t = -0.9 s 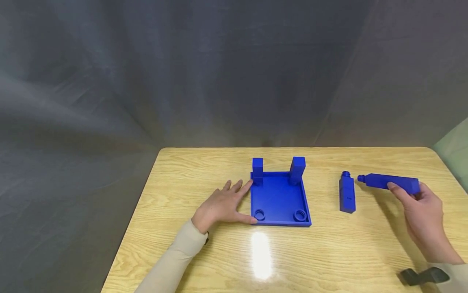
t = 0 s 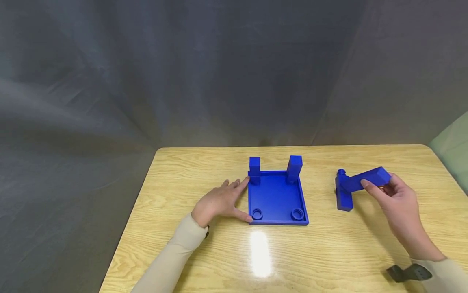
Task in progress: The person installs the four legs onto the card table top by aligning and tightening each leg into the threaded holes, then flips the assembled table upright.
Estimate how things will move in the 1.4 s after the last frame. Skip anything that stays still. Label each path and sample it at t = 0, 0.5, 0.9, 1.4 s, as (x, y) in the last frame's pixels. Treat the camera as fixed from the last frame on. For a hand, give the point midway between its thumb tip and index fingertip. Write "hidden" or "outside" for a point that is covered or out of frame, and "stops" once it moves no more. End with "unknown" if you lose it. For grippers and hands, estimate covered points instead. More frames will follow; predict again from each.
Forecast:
blue table leg: (364, 181) (344, 178) (329, 180) (304, 187)
right hand: (373, 183) (352, 180) (336, 182) (314, 189)

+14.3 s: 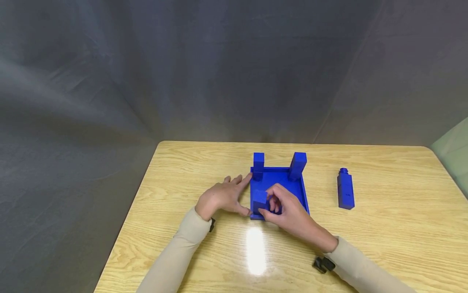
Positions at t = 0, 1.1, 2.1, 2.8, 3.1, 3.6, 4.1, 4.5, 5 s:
blue table leg: (345, 189) (345, 189) (345, 189) (345, 189) (345, 189) (345, 189) (341, 190) (341, 190) (335, 187)
right hand: (269, 207) (267, 207) (276, 206) (321, 193) (340, 191) (356, 191) (352, 197) (350, 197) (355, 199)

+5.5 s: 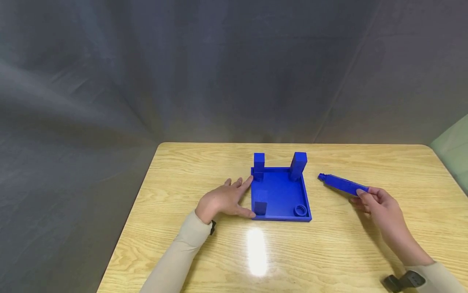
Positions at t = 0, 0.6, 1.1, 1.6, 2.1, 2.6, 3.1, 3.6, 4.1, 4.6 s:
blue table leg: (344, 185) (356, 189) (356, 190) (342, 192) (324, 198) (316, 200) stops
right hand: (364, 192) (376, 184) (367, 187) (350, 188) (331, 194) (324, 198) (316, 201) (317, 206) stops

